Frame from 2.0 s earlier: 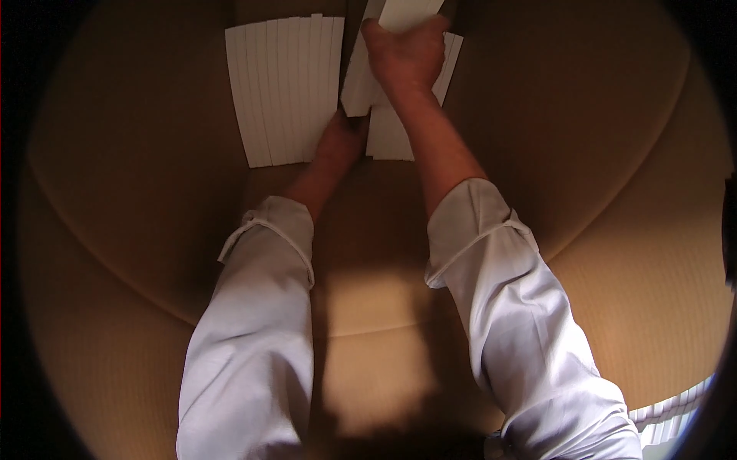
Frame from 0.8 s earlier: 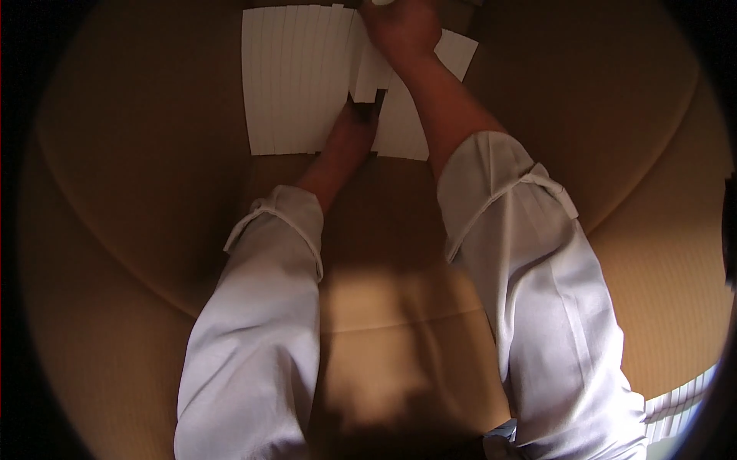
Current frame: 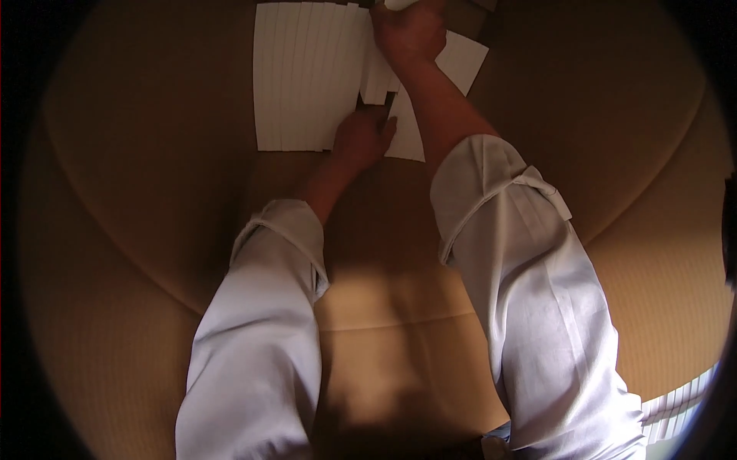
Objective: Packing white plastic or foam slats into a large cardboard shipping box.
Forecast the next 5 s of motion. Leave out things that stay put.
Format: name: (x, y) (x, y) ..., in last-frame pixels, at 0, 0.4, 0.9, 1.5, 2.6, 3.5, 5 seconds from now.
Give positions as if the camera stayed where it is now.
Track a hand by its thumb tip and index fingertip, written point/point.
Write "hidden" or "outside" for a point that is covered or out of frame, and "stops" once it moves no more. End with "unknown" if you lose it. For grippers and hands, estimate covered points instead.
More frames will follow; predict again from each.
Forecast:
small bunch of white slats: (382, 51) (383, 50) (392, 45) (392, 40) (385, 38) (366, 68) (373, 93)
left hand: (394, 126)/(384, 109) (376, 93)/(363, 99) (374, 87)/(359, 91) (386, 83)/(359, 87) (390, 91)/(357, 86) (369, 128)/(343, 120) (365, 139)/(348, 131)
right hand: (378, 9)/(424, 5) (379, 8)/(426, 5) (382, 16)/(436, 17) (379, 9)/(433, 14) outside (367, 14)/outside (371, 55)/(377, 22)

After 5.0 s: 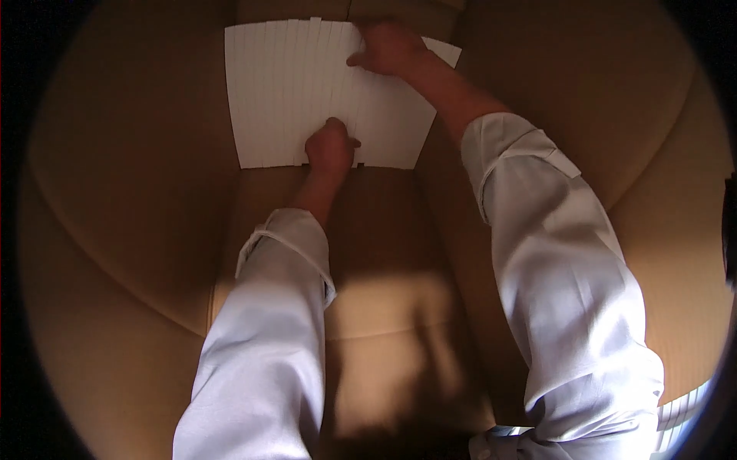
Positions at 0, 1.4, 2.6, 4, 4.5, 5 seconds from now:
left hand: (354, 144)/(336, 137) (359, 153)/(343, 149) (324, 147)/(295, 146) (318, 149)/(290, 148) (320, 145)/(290, 143) (321, 144)/(291, 142)
right hand: (352, 61)/(356, 27) (360, 67)/(380, 33) (310, 62)/(317, 28) (290, 45)/(317, 38) (401, 43)/(424, 44) (391, 133)/(401, 135)

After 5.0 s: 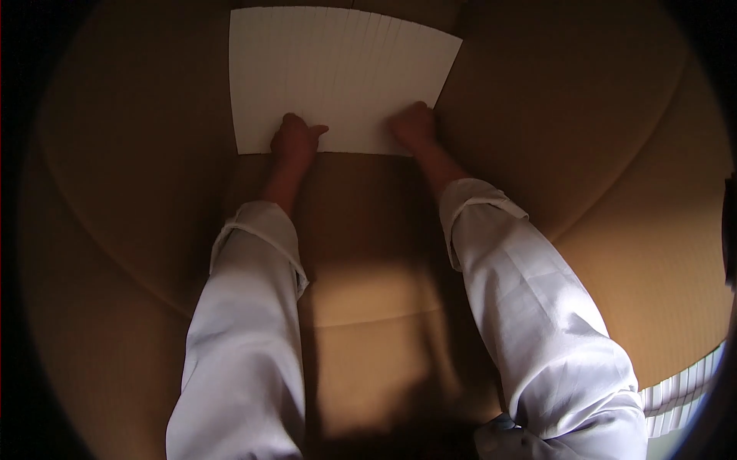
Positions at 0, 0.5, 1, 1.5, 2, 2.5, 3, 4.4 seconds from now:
large bunch of white slats: hidden hidden hidden (675, 379) (675, 379) (675, 379) (673, 383) (660, 384)
left hand: (326, 130)/(296, 127) (299, 138)/(278, 140) (333, 156)/(306, 147) (273, 312)/(262, 299) unknown
right hand: (395, 119)/(405, 122) (398, 140)/(404, 142) (423, 130)/(420, 135) (449, 421)/(441, 397) (547, 436)/(541, 430) (616, 408)/(616, 382) (633, 405)/(636, 387) (625, 397)/(616, 382)

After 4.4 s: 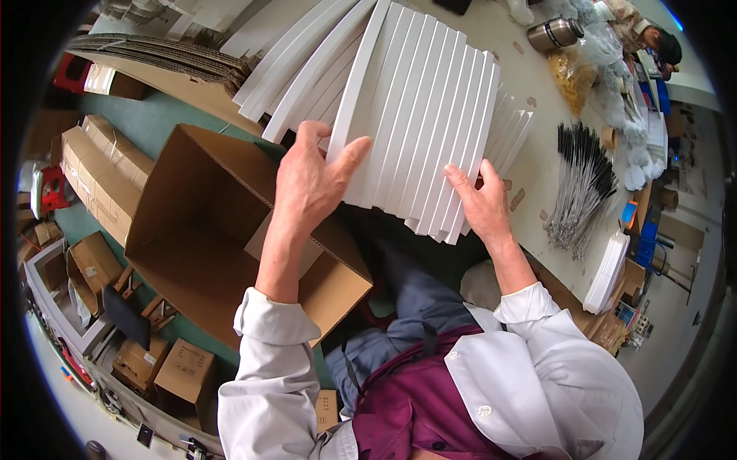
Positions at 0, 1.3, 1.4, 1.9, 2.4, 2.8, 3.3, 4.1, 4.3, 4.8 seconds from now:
large bunch of white slats: (417, 121) (455, 109) (464, 102) (448, 63) (241, 234) (254, 276) (261, 268) (249, 225) (249, 219) (263, 211)
left hand: (367, 144)/(324, 141) (422, 174)/(400, 163) (427, 182)/(397, 164) (401, 266)/(350, 232) (279, 338)/(257, 321) (262, 321)/(264, 310) (264, 293)/(273, 287) (265, 235)/(268, 231) (264, 224)/(266, 221) (276, 215)/(279, 211)
right hand: (451, 168)/(458, 170) (509, 141)/(485, 139) (518, 141)/(493, 136) (505, 139)/(498, 125) (313, 215)/(331, 199) (283, 253)/(313, 243) (270, 248)/(302, 229) (248, 206)/(258, 189) (246, 198)/(253, 182) (259, 194)/(264, 177)

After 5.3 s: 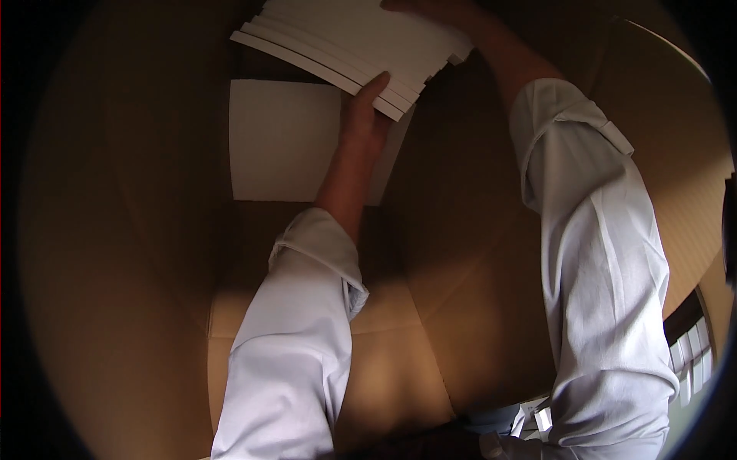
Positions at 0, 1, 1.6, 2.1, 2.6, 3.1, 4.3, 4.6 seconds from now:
large bunch of white slats: (357, 40) (337, 11) outside outside outside outside outside outside
left hand: (384, 74)/(375, 65) (397, 37)/(391, 42) (349, 26)/(347, 36) (306, 19)/(308, 27) (262, 13)/(260, 21) outside outside outside
right hand: (383, 8)/outside outside outside outside outside outside outside outside

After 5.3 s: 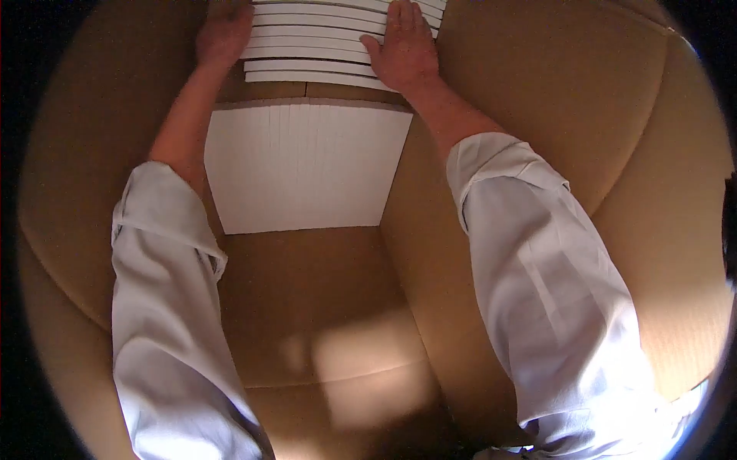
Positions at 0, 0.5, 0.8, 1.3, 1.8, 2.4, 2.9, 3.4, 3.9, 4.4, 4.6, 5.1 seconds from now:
large bunch of white slats: (337, 32) (324, 42) (330, 37) (352, 25) (352, 25) (352, 25) (352, 25) (352, 25) (352, 25) hidden hidden hidden
left hand: (241, 15)/(222, 16) (254, 40)/(247, 55) (256, 35)/(246, 47) (255, 68)/(238, 67) (239, 105)/(228, 100) (274, 138)/(265, 127) (89, 420)/(46, 321) unknown
right hand: (370, 34)/(396, 3) (359, 36)/(389, 2) (372, 32)/(399, 5) (368, 117)/(382, 106) (375, 124)/(388, 107) (359, 154)/(368, 139) (311, 375)/(310, 338) outside (577, 455)/(580, 451) (575, 393)/(564, 382) (572, 393)/(560, 379) (569, 392)/(556, 381)

